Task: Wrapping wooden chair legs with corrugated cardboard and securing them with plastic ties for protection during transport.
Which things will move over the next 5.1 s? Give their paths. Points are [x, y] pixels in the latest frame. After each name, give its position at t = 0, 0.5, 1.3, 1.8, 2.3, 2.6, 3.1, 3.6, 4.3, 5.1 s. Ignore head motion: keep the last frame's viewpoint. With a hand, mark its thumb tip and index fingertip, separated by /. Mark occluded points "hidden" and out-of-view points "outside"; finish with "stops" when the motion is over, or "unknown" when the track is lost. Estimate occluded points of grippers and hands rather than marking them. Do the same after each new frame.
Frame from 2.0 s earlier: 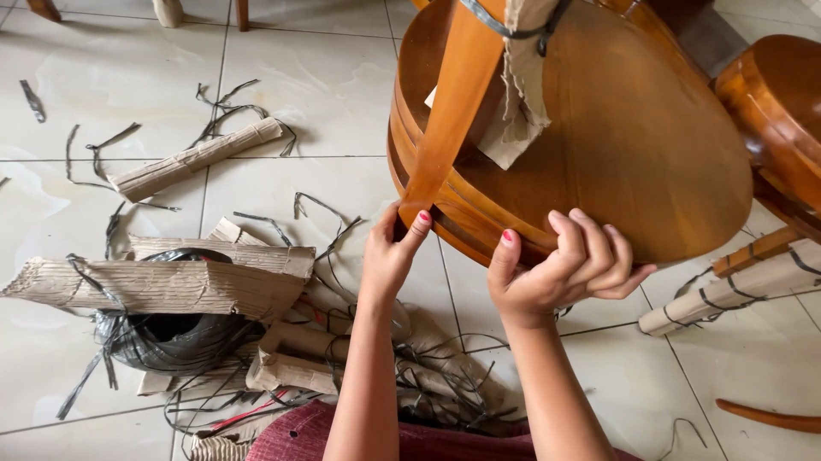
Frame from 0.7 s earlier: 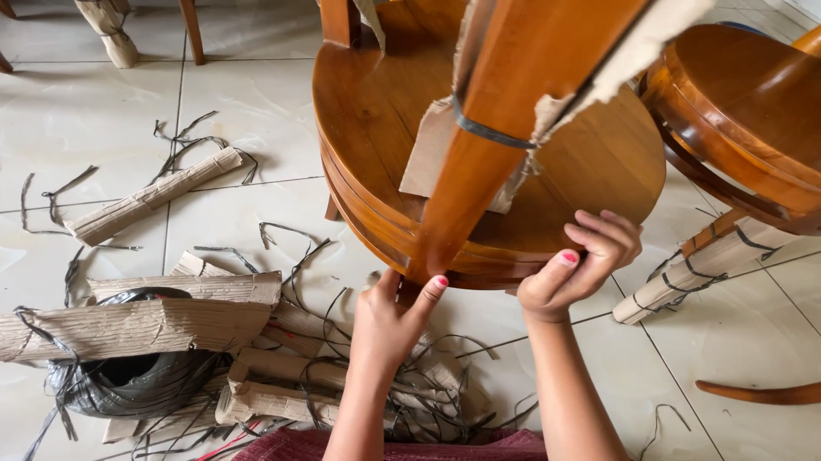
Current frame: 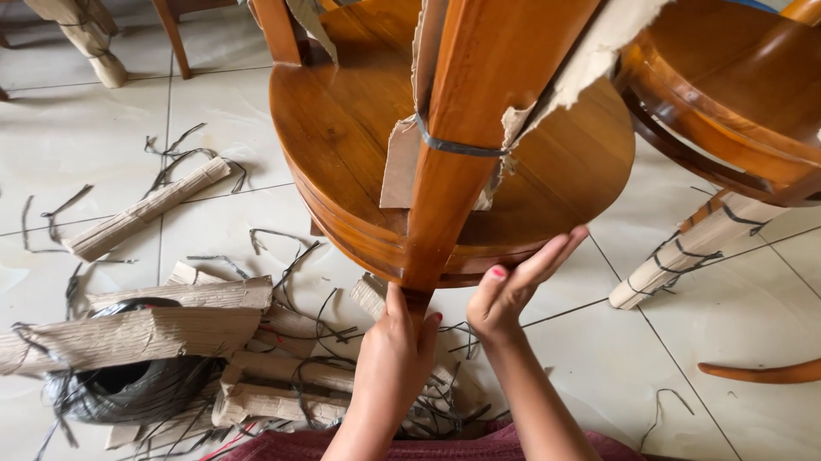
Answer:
round wooden chair: [452, 141] [456, 151] [441, 181] stops
corrugated cardboard sleeve: [298, 371] [298, 371] [298, 371] [298, 371] [341, 350] [351, 337] [395, 325] [409, 309] [394, 305] [427, 322]
short black plastic tie: hidden hidden hidden hidden hidden [435, 362] [499, 342] hidden hidden hidden
left hand: [431, 324]/[394, 277] [404, 341]/[403, 307] [422, 381]/[394, 353] [436, 429]/[421, 422] [445, 431]/[427, 426] [406, 361]/[402, 336] [413, 346]/[412, 331] [414, 338]/[405, 323] [404, 334]/[396, 323] [399, 330]/[397, 333]
right hand: [503, 265]/[557, 236] [451, 429]/[438, 406] [442, 358]/[459, 330] [442, 361]/[463, 345] [440, 392]/[448, 378] [455, 368]/[456, 353] [521, 317]/[511, 305] [439, 338]/[434, 334] [429, 379]/[425, 374] [407, 361]/[421, 330]

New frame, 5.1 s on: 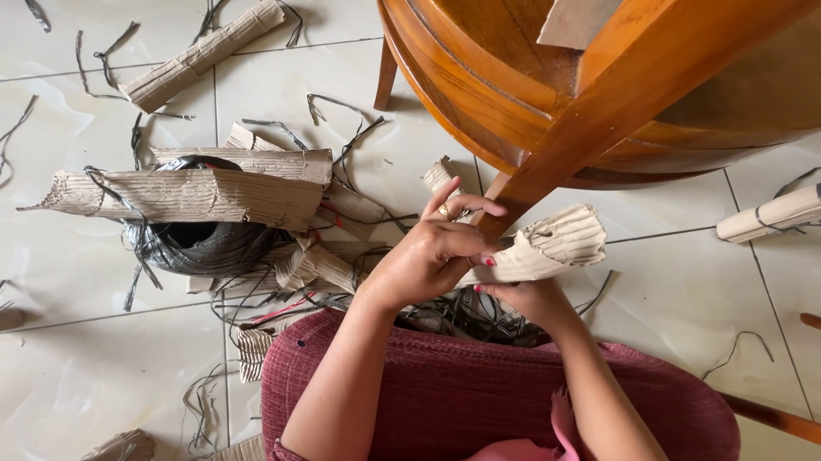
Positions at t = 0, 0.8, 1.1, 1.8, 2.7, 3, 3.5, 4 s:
corrugated cardboard sleeve: [523, 254] [554, 262] [563, 269] [546, 244] [499, 234] [492, 238] stops
left hand: [495, 259]/[490, 262] [513, 287]/[504, 276] [528, 290]/[512, 278] [498, 263]/[513, 225] [511, 209]/[463, 159] [498, 231]/[443, 178] [508, 377]/[478, 345] [519, 407]/[501, 373]
right hand: [474, 290]/[491, 259] [526, 291]/[544, 245] [533, 309]/[562, 268] [544, 275]/[575, 242] [567, 215]/[599, 198] [574, 244]/[593, 229] [533, 325]/[538, 323] [521, 296]/[519, 287]

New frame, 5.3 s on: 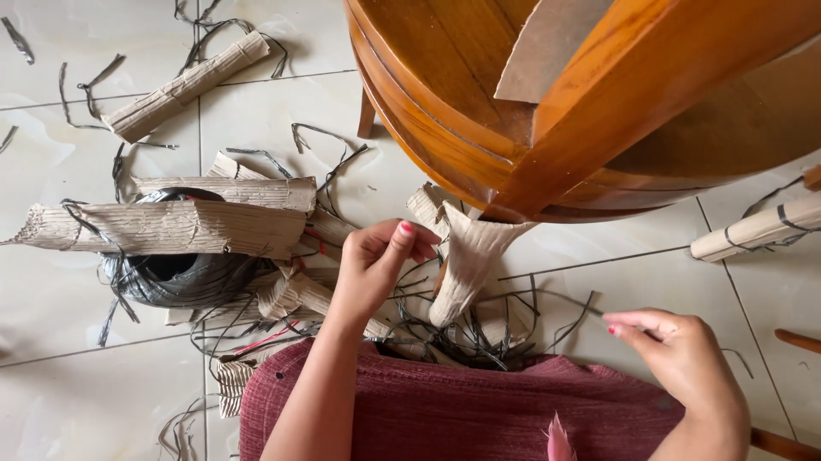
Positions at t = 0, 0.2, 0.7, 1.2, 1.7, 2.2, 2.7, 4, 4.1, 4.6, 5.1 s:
black plastic tie: [564, 300] [580, 260] [497, 235] [446, 225] [487, 247] [515, 252] [520, 259] [530, 252] [530, 251] [502, 244] [489, 239]
left hand: [416, 229]/[435, 242] [414, 223]/[427, 236] [439, 198]/[455, 209] [422, 216]/[431, 214] [482, 260]/[479, 256] [507, 254]/[500, 244] [509, 265]/[519, 251] [505, 286]/[516, 281] [502, 281]/[507, 280] [480, 241]/[471, 248] [492, 255]/[476, 236]
right hand: [617, 333]/[607, 318] [598, 293]/[590, 274] [527, 245]/[516, 243] [541, 248]/[537, 247] [502, 234]/[496, 223] [529, 270]/[546, 262] [495, 300]/[512, 277] [533, 262]/[530, 268] [551, 255]/[534, 261] [566, 225]/[539, 249] [541, 207]/[519, 218]

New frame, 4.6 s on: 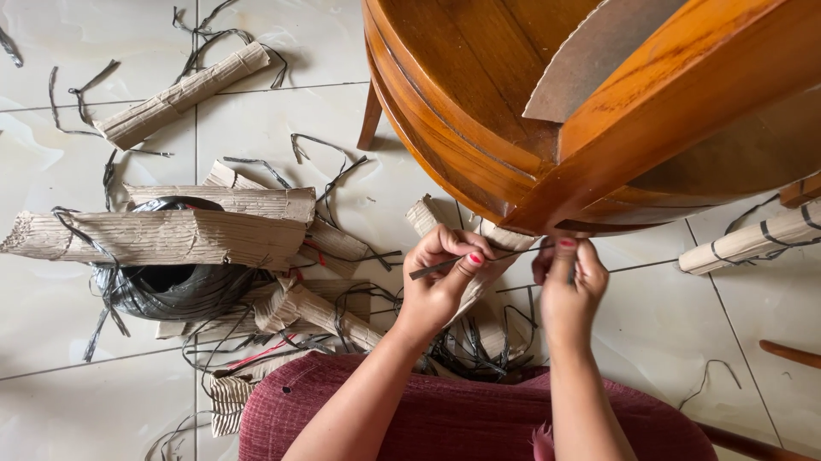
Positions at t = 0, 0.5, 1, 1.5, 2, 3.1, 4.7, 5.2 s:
black plastic tie: [503, 255] [491, 250] [505, 275] [533, 258] [522, 263] [518, 257] [486, 249] [486, 249]
left hand: [483, 252]/[473, 259] [494, 266]/[478, 247] [518, 255]/[519, 265] [520, 256]/[519, 264] [510, 259]/[513, 261] [507, 268]/[493, 232] [479, 389]/[474, 368] unknown
right hand: [564, 237]/[538, 260] [540, 219]/[519, 229] [535, 229]/[514, 226] [525, 283]/[523, 289] [522, 259]/[524, 267] [526, 265]/[516, 264] [502, 316]/[500, 319] [423, 345]/[417, 331]

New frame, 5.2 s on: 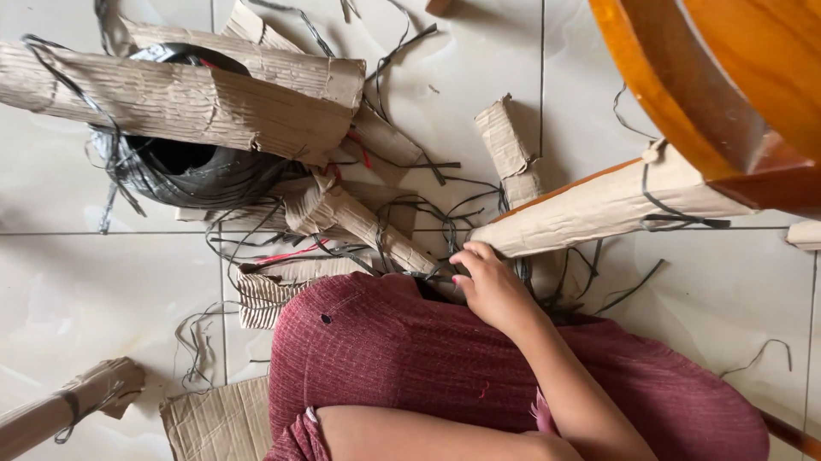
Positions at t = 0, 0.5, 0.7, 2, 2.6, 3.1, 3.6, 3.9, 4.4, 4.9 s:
black plastic tie: [453, 250] [463, 253] [531, 286] [556, 208] [560, 261] [570, 256] [558, 244] [550, 244] [562, 245] [576, 254]
right hand: [457, 279]/[452, 262] [473, 261]/[461, 248] [556, 300]/[546, 282] [601, 225]/[587, 243] [582, 284]/[552, 274] [575, 280]/[578, 264] [561, 247]/[562, 247] [565, 261]/[555, 250] [555, 257]/[570, 243] [577, 273]/[577, 242]

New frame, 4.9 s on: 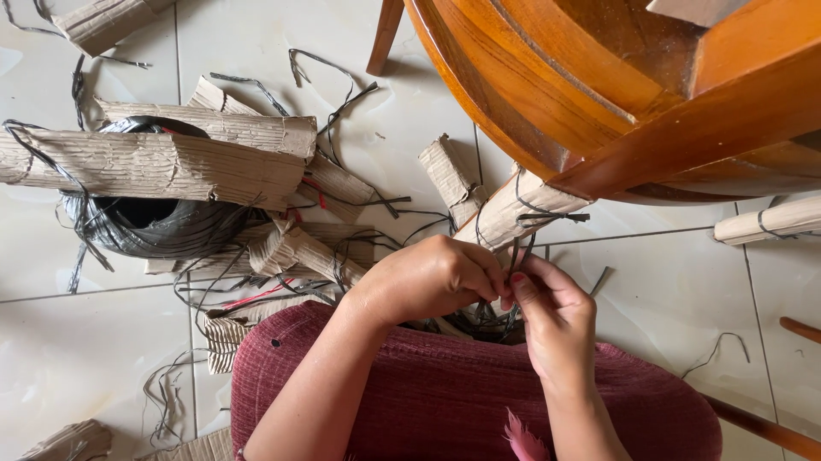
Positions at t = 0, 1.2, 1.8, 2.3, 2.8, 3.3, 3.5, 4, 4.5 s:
black plastic tie: [509, 266] [516, 275] [503, 281] [504, 249] [504, 234] [524, 248] [527, 256] [521, 246] [510, 242]
left hand: [475, 297]/[493, 301] [485, 307]/[497, 308] [462, 279]/[476, 282] [426, 220]/[437, 246] [464, 224]/[468, 255] [511, 253]/[516, 257] [516, 255]/[518, 247] [517, 258]/[512, 248] [505, 253]/[510, 247]
right hand: [515, 284]/[512, 256] [522, 293]/[543, 269] [509, 307]/[509, 302] [557, 253]/[540, 258] [550, 223]/[542, 239] [567, 272]/[561, 265] [549, 290]/[543, 287] [560, 255]/[548, 238] [507, 255]/[512, 246]

